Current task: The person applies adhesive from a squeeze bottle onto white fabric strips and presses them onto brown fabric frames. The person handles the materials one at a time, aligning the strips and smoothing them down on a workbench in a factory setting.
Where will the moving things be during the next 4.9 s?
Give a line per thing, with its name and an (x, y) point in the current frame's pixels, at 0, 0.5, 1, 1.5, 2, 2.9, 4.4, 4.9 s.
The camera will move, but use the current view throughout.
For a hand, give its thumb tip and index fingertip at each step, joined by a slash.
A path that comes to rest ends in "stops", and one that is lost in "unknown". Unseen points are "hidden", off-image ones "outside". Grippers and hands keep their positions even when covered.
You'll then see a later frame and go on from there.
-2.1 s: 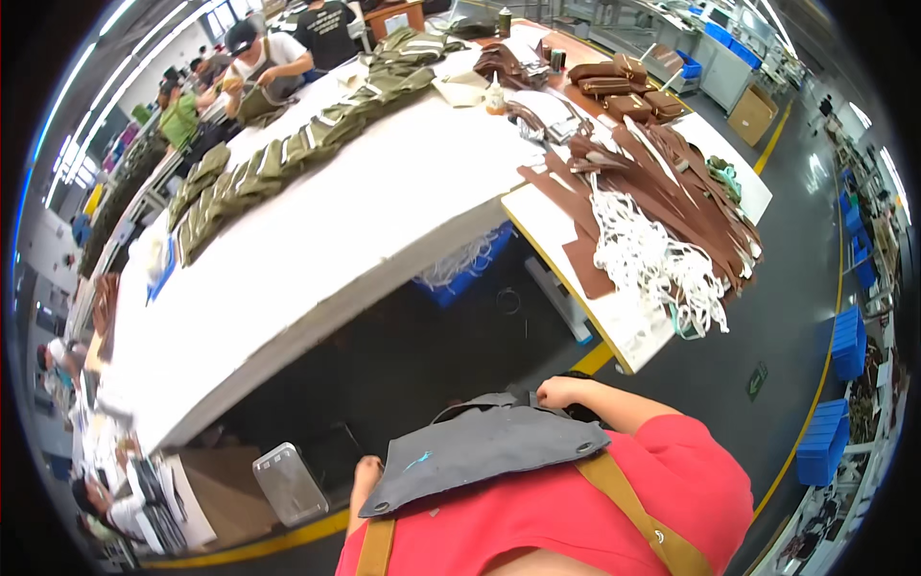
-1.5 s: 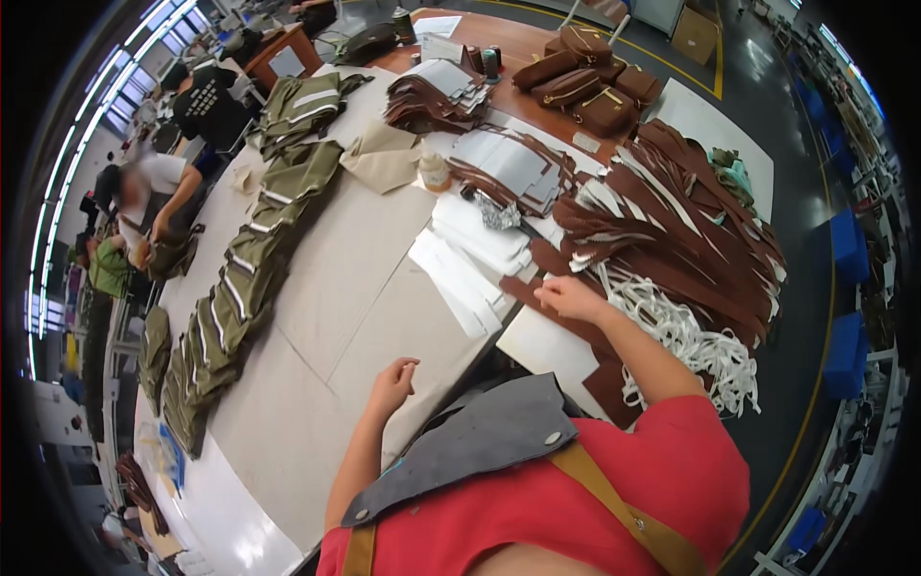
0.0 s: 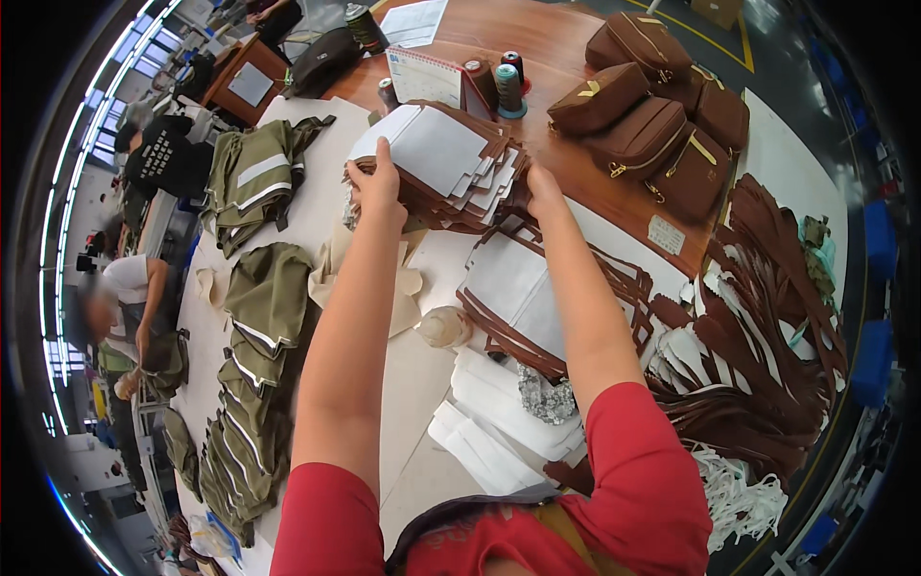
stack of brown fabric frames: (443, 194) hidden hidden hidden hidden hidden (373, 479) (364, 480)
stack of brown fabric frames: (436, 156) (405, 195) (429, 186) (377, 217) (404, 209) (401, 226) (370, 512) (378, 554)
left hand: (386, 139)/(349, 167) (346, 202)/(377, 197) (350, 191)/(374, 192) (342, 224)/(367, 205) (347, 231)/(370, 216) (346, 240)/(363, 221) (370, 516)/(396, 494) (390, 535)/(394, 521)
right hand: (523, 148)/(505, 153) (441, 191)/(448, 156) (514, 141)/(499, 156) (417, 213)/(418, 190) (440, 135)/(444, 142) (413, 176)/(399, 176) (340, 478)/(346, 456) (411, 567)/(365, 561)

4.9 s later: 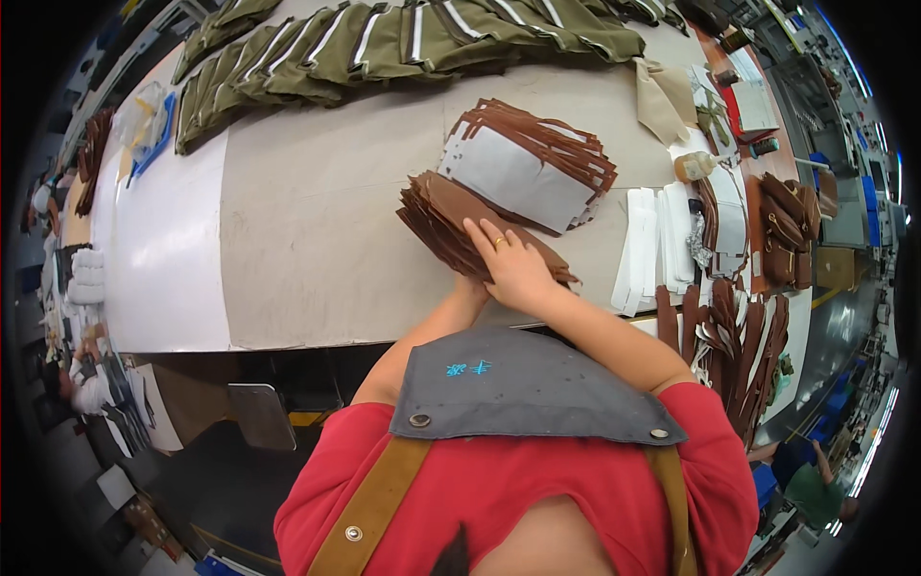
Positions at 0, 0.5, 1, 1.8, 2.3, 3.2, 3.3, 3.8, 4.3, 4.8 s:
stack of brown fabric frames: (472, 233) (425, 285) (461, 277) (657, 287) (658, 224) (727, 126) stops
thin bundle of white strips: (635, 252) (635, 252) (635, 252) (635, 252) (635, 252) (635, 252) (635, 252) (635, 252) (628, 237) (461, 176)
left hand: (465, 235)/(489, 226) (341, 295)/(380, 276) (409, 256)/(414, 246) (647, 235)/(633, 233) (648, 201)/(636, 202) (644, 229)/(640, 227) (596, 260)/(588, 259) (600, 255)/(584, 246) (624, 254)/(610, 251) (461, 209)/(445, 190)
right hand: (490, 278)/(473, 222) (447, 296)/(438, 245) (513, 324)/(512, 318) (667, 341)/(661, 328) (694, 287)/(683, 266) (734, 155)/(732, 153) (726, 172)/(727, 170) (652, 255)/(651, 250) (625, 262)/(615, 257) (650, 250)/(673, 219)

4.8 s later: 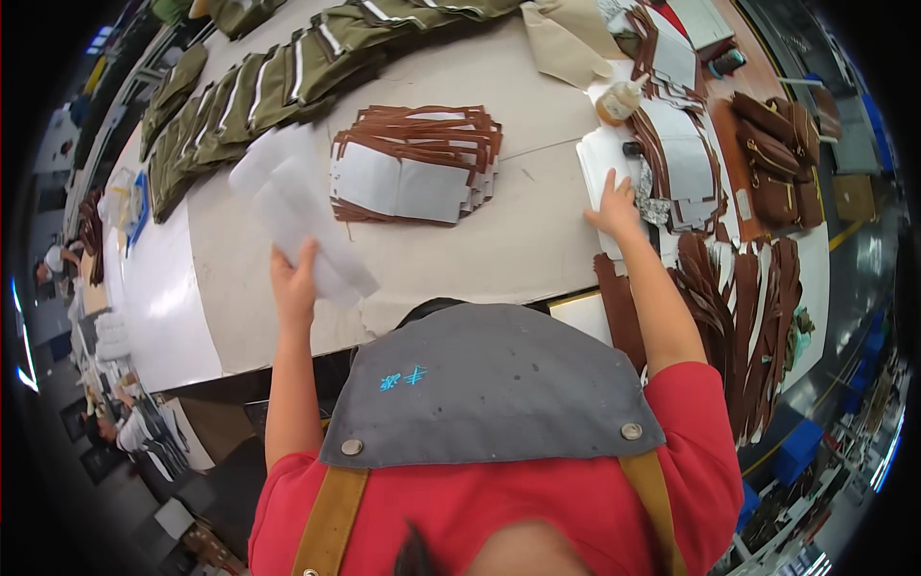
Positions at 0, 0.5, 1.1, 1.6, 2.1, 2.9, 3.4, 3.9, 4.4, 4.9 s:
thin bundle of white strips: (299, 213) (283, 318) (247, 297) (266, 300) (266, 294) (274, 299) stops
thick bundle of white strips: (607, 180) (627, 161) (344, 247) (282, 291) (282, 289) (292, 295) stops
left hand: (311, 240)/(302, 225) (276, 313)/(274, 303) (245, 296)/(242, 278) (275, 307)/(269, 298) (286, 306)/(298, 292) (349, 265)/(351, 247) (402, 212)/(416, 215) (403, 216)/(409, 221) (402, 229)/(409, 225) (386, 216)/(389, 222)
right hand: (593, 212)/(616, 170) (633, 178)/(649, 150) (370, 248)/(369, 184) (293, 312)/(297, 277) (290, 307)/(293, 268) (418, 167)/(426, 117) (406, 181)/(403, 136) (403, 185)/(394, 146) (391, 225)/(376, 195) (393, 138)/(397, 117)

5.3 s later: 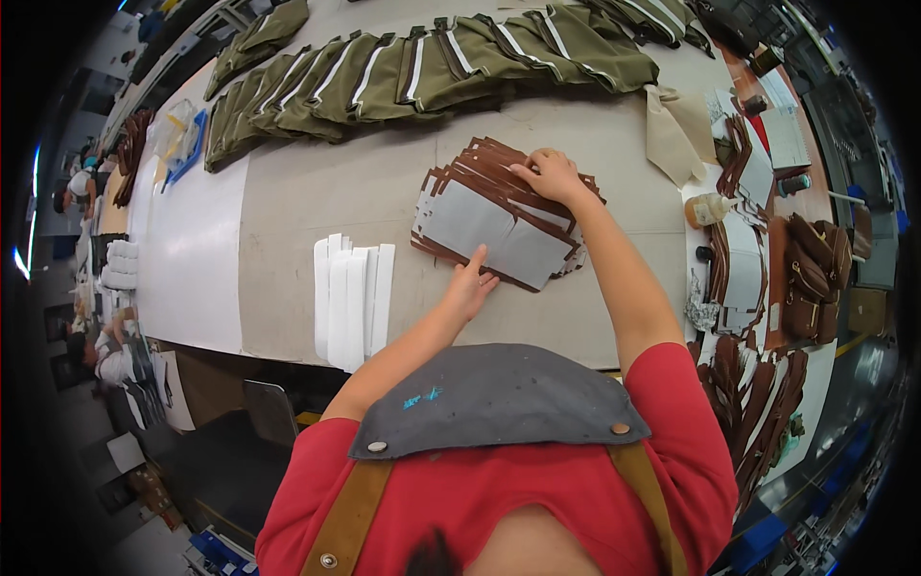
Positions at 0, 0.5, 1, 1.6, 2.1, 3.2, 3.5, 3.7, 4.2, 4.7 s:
glue squeeze bottle: (707, 210) (707, 210) (707, 210) (707, 210) (707, 220) (270, 274) stops
stack of brown fabric frames: (504, 216) (503, 216) (450, 203) (332, 188) (323, 188) stops
left hand: (482, 247)/(475, 259) (491, 233)/(489, 253) (441, 232)/(463, 227) (336, 221)/(347, 220) (287, 281)/(286, 278) (263, 416)/(265, 416) (227, 380)/(226, 371) (211, 347)/(209, 331) (210, 340)/(216, 333) (204, 313)/(206, 304)
right hand: (512, 171)/(530, 166) (516, 165)/(535, 169) (457, 178)/(446, 148) (458, 152)/(465, 146) (704, 225)/(737, 241) (301, 280)/(315, 255) (316, 389)/(327, 395) (353, 368)/(364, 370) (320, 354)/(333, 356) (308, 335)/(319, 328)

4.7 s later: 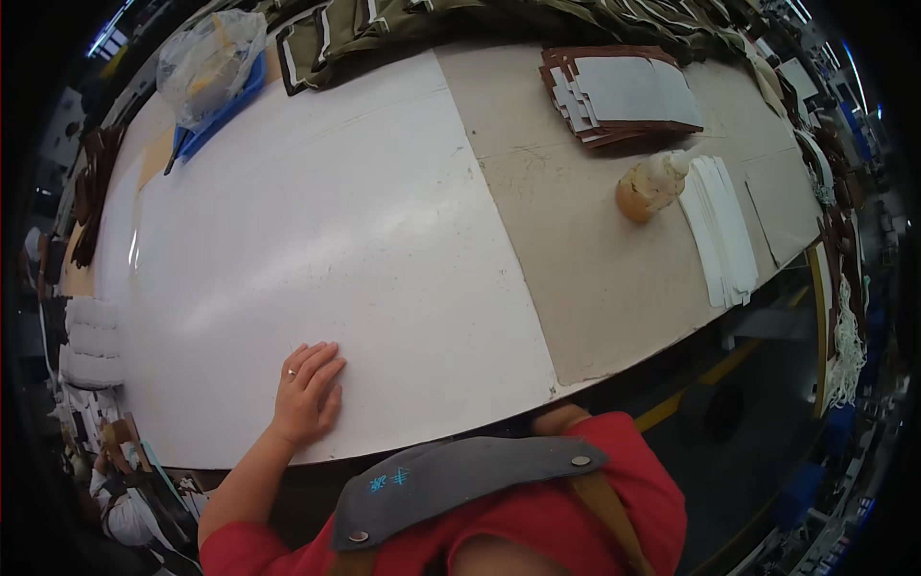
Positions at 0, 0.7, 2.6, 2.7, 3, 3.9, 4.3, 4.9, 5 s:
glue squeeze bottle: (651, 187) (651, 187) (651, 187) (647, 185) (752, 168) (769, 212) stops
white slotted fabric strip: hidden hidden hidden hidden hidden hidden (565, 224) (437, 199) (437, 199)
white slotted fabric strip: hidden hidden hidden hidden hidden hidden hidden (546, 217) (550, 238)
left hand: (333, 387)/(340, 361) (350, 391)/(352, 366) (507, 264)/(517, 218) (534, 249)/(542, 204) (613, 249)/(621, 218) (667, 262)/(665, 240) (578, 232)/(580, 218) (539, 282)/(535, 249) (546, 280)/(548, 266)
right hand: (493, 371)/(500, 357) (603, 121)/(609, 112) (671, 209)/(693, 176) (650, 205)/(674, 167) (727, 167)/(751, 163) (708, 227)/(701, 232) (647, 247)/(633, 249) (573, 273)/(576, 275) (555, 281)/(556, 285)

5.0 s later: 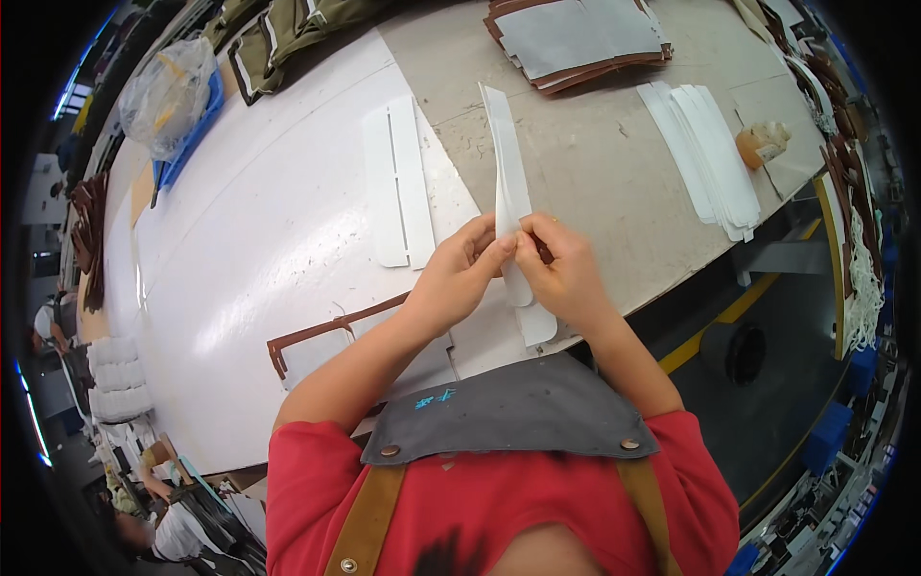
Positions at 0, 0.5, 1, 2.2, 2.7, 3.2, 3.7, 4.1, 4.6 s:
glue squeeze bottle: (763, 143) (763, 143) (763, 143) (757, 149) (697, 123) (587, 119) (576, 92) (542, 86) (532, 77)
white slotted fabric strip: (508, 194) (455, 189) (487, 229) (486, 236) stops
white slotted fabric strip: hidden (538, 206) (569, 163) (546, 215) stops
white slotted fabric strip: hidden (563, 278) (576, 174) (624, 199) stops
left hand: (510, 239)/(516, 223) (432, 222)/(454, 220) (470, 250)/(470, 244) (486, 283)/(485, 257) (464, 242)/(464, 208) (445, 217)/(448, 198) (456, 225)/(457, 200) stops
right hand: (522, 239)/(525, 243) (580, 214)/(569, 214) (590, 223)/(588, 218) (758, 143)/(756, 123) (727, 127)/(684, 109) (616, 123)/(591, 109) (594, 89)/(579, 88) (552, 78)/(549, 80) (535, 62)/(540, 70)

